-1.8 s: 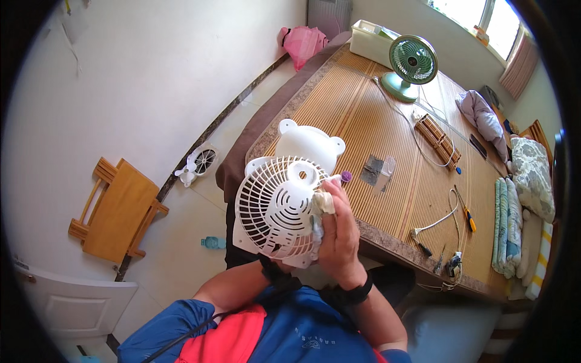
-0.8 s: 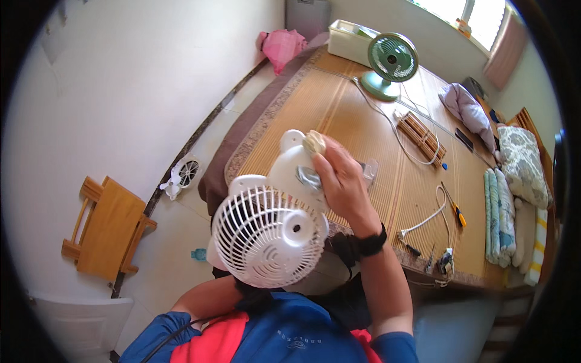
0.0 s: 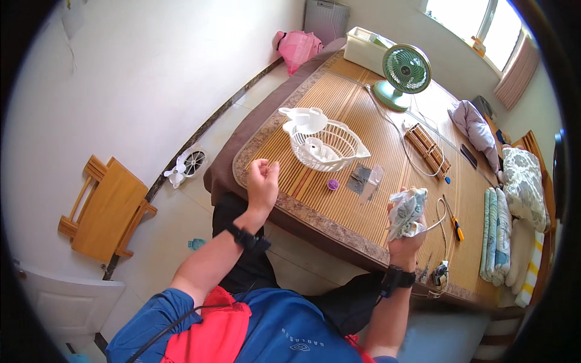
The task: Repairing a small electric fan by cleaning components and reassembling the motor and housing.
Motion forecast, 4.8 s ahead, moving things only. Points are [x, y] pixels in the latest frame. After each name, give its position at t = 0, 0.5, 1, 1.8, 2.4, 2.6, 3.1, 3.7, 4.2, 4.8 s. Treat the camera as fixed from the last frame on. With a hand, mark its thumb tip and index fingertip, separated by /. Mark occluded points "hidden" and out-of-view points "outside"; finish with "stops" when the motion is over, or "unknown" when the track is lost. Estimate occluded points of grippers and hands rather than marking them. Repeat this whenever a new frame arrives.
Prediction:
crumpled white cleaning wipe: [407, 213] [329, 220] [298, 223] [350, 276] [350, 241] [353, 243] [379, 230] [341, 244] [379, 220] [361, 231]
left hand: [275, 172]/[276, 169] [291, 177]/[336, 179] [298, 215]/[315, 205] [312, 213]/[356, 216] [335, 226]/[365, 269] [331, 224]/[354, 261] [322, 224]/[355, 230] [369, 245]/[372, 232] [373, 245]/[372, 211] [355, 238]/[355, 234]
right hand: [420, 204]/[412, 189] [355, 199]/[327, 179] [326, 218]/[292, 219] [263, 283]/[311, 227] [369, 243]/[349, 266] [362, 248]/[347, 263] [363, 246]/[365, 229] [346, 248]/[340, 232] [399, 215]/[379, 210] [378, 226]/[365, 228]

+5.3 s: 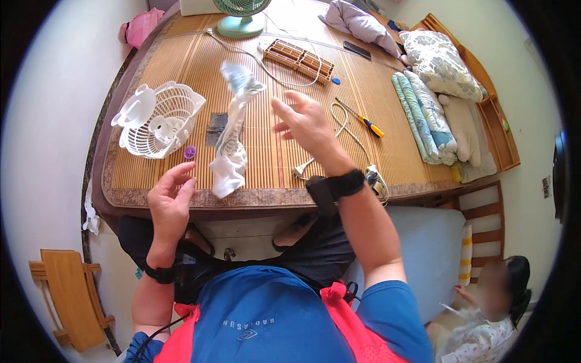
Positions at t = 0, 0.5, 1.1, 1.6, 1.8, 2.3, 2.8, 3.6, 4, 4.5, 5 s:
crumpled white cleaning wipe: [232, 132] [268, 128] stops
white power cord with plug: [344, 128] [344, 128] [344, 128] [355, 140] [353, 137] [367, 123] [345, 134] [339, 134] [350, 119] [359, 135] [353, 165]
small black fan motor: [375, 184] [375, 184] [375, 184] [375, 184] [375, 184] [375, 184] [375, 184] [370, 179] [399, 170] [411, 169] [417, 211]
left hand: [193, 183]/[192, 164] [182, 189]/[186, 182] [200, 198]/[206, 192] [199, 199]/[204, 194] [199, 200]/[204, 195] [197, 200]/[203, 195] [323, 156]/[319, 113] [330, 122]/[335, 120] [330, 106]/[336, 102] [331, 131]/[338, 121] [357, 127]/[374, 125]
right hand: [278, 95]/[270, 102] [397, 199]/[403, 182] [377, 202]/[385, 197] [395, 185]/[396, 184] [406, 172]/[405, 170] [424, 119]/[425, 119] [347, 105]/[342, 103] [364, 185]/[368, 171] [393, 173]/[397, 158] [407, 172]/[413, 141] [416, 210]/[411, 191]

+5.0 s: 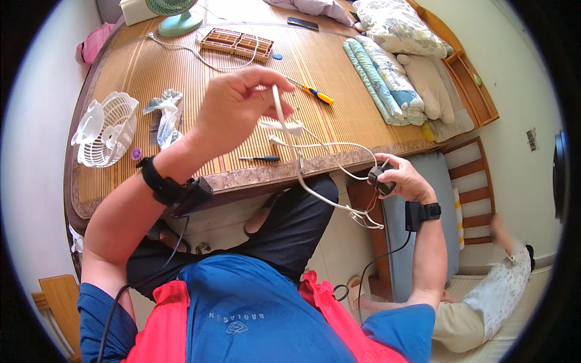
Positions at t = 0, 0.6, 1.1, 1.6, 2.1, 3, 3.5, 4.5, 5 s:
white bear-shaped fan grille housing: [105, 130] [105, 130] [105, 130] [105, 130] [105, 130] [105, 130] [105, 130] [107, 130] [90, 119]
white power cord with plug: [289, 136] [166, 18] [193, 54] [199, 74] [188, 82] [158, 167] [155, 169] [179, 142] [173, 108]
small black fan motor: [382, 178] [313, 2] [293, 51] [270, 53] [275, 60] [274, 119] [267, 120] stops
right hand: [380, 177]/[374, 158] outside [308, 39]/[302, 43] [291, 37]/[272, 42] [292, 47]/[282, 51] [269, 106]/[281, 107] [250, 103]/[256, 96] [232, 94]/[240, 97] outside

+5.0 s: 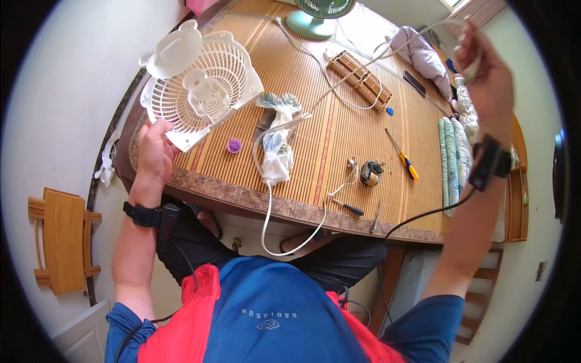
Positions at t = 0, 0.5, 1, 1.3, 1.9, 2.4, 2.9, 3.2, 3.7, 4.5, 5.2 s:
white bear-shaped fan grille housing: [200, 85] [197, 90] [218, 95] [227, 107] [193, 155] [199, 158] [204, 161] [222, 174] [230, 163] [180, 138] [128, 146]
white power cord with plug: [295, 123] [308, 168] [325, 236] [303, 235] [262, 150] [272, 156] [272, 161] [299, 186] [316, 186] [296, 228] [253, 151]
left hand: [168, 123]/[173, 107] [167, 129]/[166, 109] [171, 133]/[172, 104] [174, 146]/[173, 116] [160, 179]/[153, 159] [171, 225]/[171, 210] [197, 226]/[197, 213] [178, 214]/[182, 203] [188, 190]/[187, 181] [125, 150]/[122, 141] [86, 168]/[80, 161]

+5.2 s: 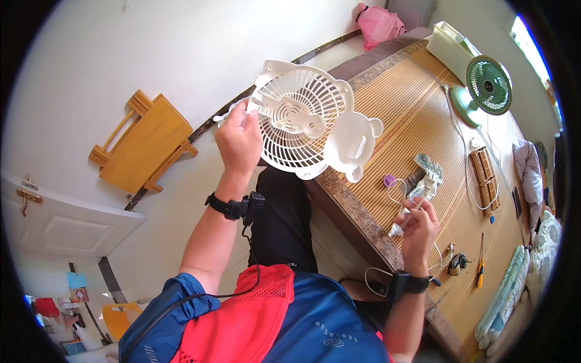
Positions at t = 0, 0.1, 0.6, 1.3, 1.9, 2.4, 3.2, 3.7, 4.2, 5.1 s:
white bear-shaped fan grille housing: [307, 121] [305, 136] [309, 217] [302, 224] [301, 228] [300, 228] [298, 230] stops
white power cord with plug: [399, 195] [402, 202] [414, 214] [401, 207] [400, 206] [396, 205] stops
left hand: [252, 109]/[248, 98] [255, 109]/[252, 99] [321, 172]/[323, 167] [313, 180]/[317, 177] [313, 183]/[315, 178] [314, 182]/[314, 179] [308, 182]/[312, 180] [313, 186]/[311, 179] stops
right hand: [422, 209]/[420, 198] [435, 212]/[429, 205] [344, 206]/[347, 205] [324, 192]/[333, 193] [318, 191]/[326, 200] [315, 189]/[322, 196] [311, 191]/[318, 194] [315, 194]/[320, 195] stops

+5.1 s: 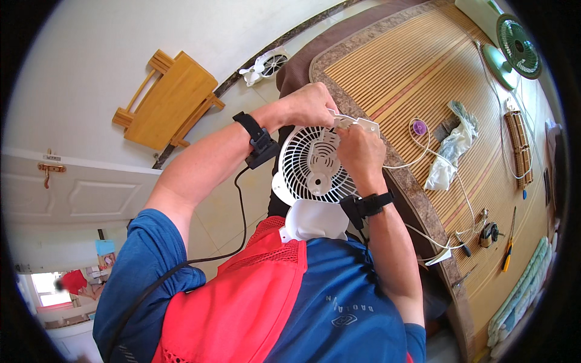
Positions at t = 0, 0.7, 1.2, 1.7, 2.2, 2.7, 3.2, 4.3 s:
left hand: [333, 124]/[335, 119] [325, 125]/[331, 120] [328, 125]/[326, 118] [326, 123]/[325, 119] [324, 119]/[321, 118] stops
right hand: [339, 131]/[349, 139] [338, 129]/[347, 138] [341, 129]/[359, 119] [336, 127]/[347, 117] stops

